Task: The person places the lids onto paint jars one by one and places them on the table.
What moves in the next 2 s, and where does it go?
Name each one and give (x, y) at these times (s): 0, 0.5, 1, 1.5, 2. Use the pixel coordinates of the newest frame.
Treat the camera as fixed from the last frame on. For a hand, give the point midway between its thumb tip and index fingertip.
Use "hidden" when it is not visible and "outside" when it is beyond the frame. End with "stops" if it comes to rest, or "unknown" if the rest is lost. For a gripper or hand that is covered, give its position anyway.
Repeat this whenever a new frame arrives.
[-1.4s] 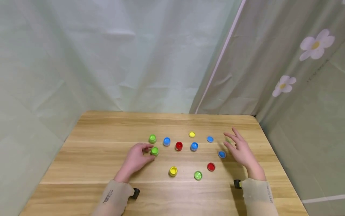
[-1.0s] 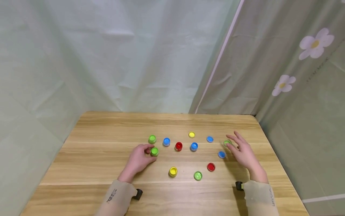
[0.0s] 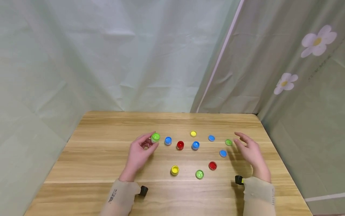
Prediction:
green paint jar: (155, 138) (157, 129) (160, 129) (160, 128) (164, 130)
green jar lid: (229, 142) (229, 142) (229, 142) (229, 142) (231, 134)
left hand: (151, 138) (153, 129) (154, 131) (154, 128) (157, 131)
right hand: (230, 136) (226, 138) (222, 140) (223, 141) (225, 131)

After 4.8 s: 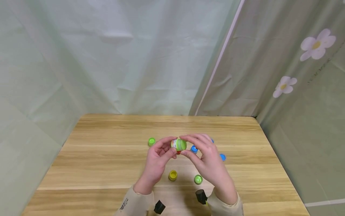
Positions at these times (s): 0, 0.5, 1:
right hand: (175, 146) (175, 147) (180, 140)

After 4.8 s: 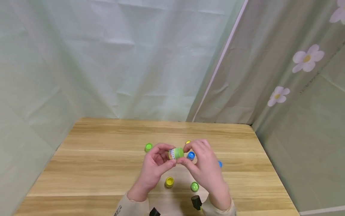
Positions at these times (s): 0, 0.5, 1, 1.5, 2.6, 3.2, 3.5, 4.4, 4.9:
green paint jar: (174, 154) (170, 153) (171, 155) (172, 154) (172, 153) (125, 144) (114, 147) (110, 147) (111, 148)
green jar lid: (181, 152) (175, 153) (176, 156) (178, 155) (175, 151) (125, 142) (114, 145) (110, 146) (110, 146)
left hand: (170, 156) (165, 153) (167, 154) (168, 155) (167, 154) (121, 144) (109, 148) (103, 148) (101, 147)
right hand: (176, 157) (168, 155) (169, 158) (170, 156) (171, 151) (180, 150) (188, 156) (202, 156) (203, 157)

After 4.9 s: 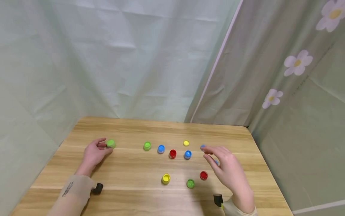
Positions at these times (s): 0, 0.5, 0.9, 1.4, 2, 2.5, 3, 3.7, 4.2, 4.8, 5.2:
green paint jar: (147, 146) (147, 146) (147, 146) (147, 145) (147, 145) (146, 142) (143, 135) (144, 134) (147, 135) (148, 135) (150, 137)
green jar lid: (190, 184) (190, 184) (190, 184) (190, 184) (190, 184) (190, 184) (190, 184) (190, 184) (190, 183) (189, 180) (196, 159)
left hand: (102, 145) (101, 135) (130, 142) (141, 147) (141, 146) (141, 143) (138, 135) (138, 133) (139, 134) (141, 135) (143, 137)
right hand: (198, 153) (198, 153) (198, 154) (199, 154) (198, 154) (197, 155) (186, 167) (181, 185) (182, 185) (180, 181) (187, 162)

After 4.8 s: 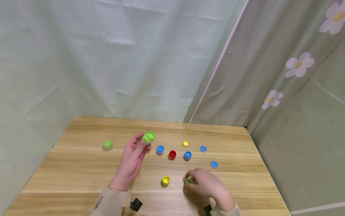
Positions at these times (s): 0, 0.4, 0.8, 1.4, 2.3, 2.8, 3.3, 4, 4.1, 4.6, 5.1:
green paint jar: (148, 138) (151, 140) (154, 143) (159, 146) (164, 149) (165, 151) (165, 151) (166, 153) (166, 153) stops
green jar lid: (189, 182) (197, 162) (193, 151) (191, 143) (179, 146) (173, 150) (172, 151) (172, 152) (173, 152) (175, 152) (175, 154)
left hand: (140, 137) (143, 140) (146, 142) (151, 146) (157, 148) (159, 150) (159, 151) (160, 151) (160, 152) (163, 153) (162, 154)
right hand: (180, 183) (188, 164) (188, 155) (182, 142) (172, 146) (165, 151) (164, 151) (165, 152) (165, 152) (165, 154) (173, 156)

